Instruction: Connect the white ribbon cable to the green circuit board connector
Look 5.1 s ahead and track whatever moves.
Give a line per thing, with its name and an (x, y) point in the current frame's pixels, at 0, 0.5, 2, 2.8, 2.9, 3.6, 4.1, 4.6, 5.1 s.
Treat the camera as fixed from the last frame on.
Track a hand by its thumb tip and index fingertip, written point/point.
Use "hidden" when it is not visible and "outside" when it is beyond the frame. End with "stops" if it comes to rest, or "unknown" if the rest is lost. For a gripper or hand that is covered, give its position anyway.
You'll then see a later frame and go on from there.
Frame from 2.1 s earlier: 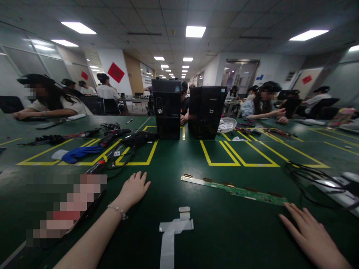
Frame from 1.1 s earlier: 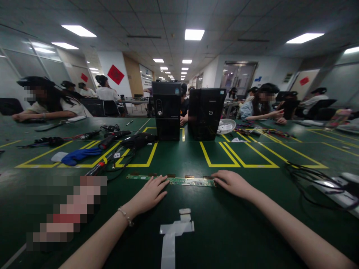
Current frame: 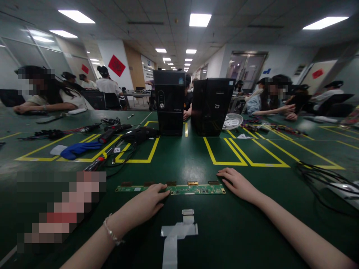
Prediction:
white ribbon cable: (172, 239) (172, 239) (171, 253) (193, 213) (194, 211) (192, 209) stops
left hand: (161, 205)/(171, 194) (162, 204)/(171, 193) (190, 212)/(195, 209) (205, 245)/(203, 217) (205, 239)/(203, 215) (200, 237)/(199, 211) (198, 235)/(197, 209) (200, 233)/(197, 208) (199, 232)/(197, 208)
right hand: (224, 180)/(217, 176) (224, 180)/(217, 176) (224, 181)/(217, 176) (224, 180)/(217, 175) (223, 181)/(215, 177) (210, 208)/(200, 196) stops

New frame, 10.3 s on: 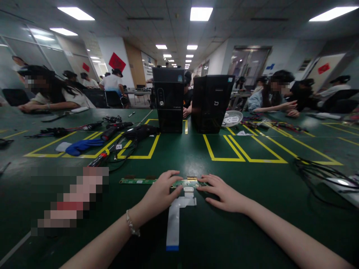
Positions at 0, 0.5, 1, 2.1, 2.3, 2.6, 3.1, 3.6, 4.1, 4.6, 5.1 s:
long green circuit board: (177, 183) (171, 182) (171, 183) (171, 181) (172, 182) (171, 182) (172, 181) (172, 182) (183, 185) (213, 189) (223, 192)
white ribbon cable: (174, 216) (174, 216) (174, 216) (174, 216) (174, 216) (174, 216) (174, 216) (174, 216) (195, 227) (217, 228) (227, 229)
left hand: (181, 187)/(184, 180) (146, 166)/(146, 164) (143, 168)/(142, 166) (145, 169)/(144, 168) stops
right hand: (208, 199)/(198, 190) (212, 185)/(204, 180) (222, 173)/(216, 172) (205, 199)/(195, 190) (206, 199)/(196, 191) (206, 199)/(196, 191) (206, 199)/(196, 192) (207, 199)/(196, 191) (231, 216)/(218, 204) (253, 220)/(244, 201) (261, 219)/(255, 207)

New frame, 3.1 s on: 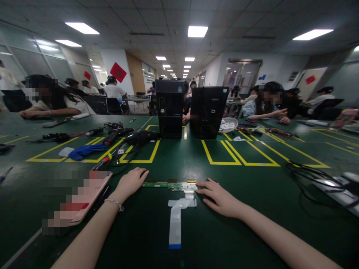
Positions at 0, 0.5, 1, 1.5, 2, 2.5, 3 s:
long green circuit board: (172, 185) (172, 185) (184, 188) (212, 192) (221, 194) (233, 197) (237, 199)
white ribbon cable: (176, 217) (176, 216) (196, 226) (216, 228) (226, 228) (234, 230) (237, 230)
right hand: (206, 200)/(196, 193) (206, 200)/(196, 193) (229, 215)/(217, 205) (249, 219)/(241, 202) (256, 217)/(251, 207) (266, 216)/(254, 205) (252, 216)/(244, 203)

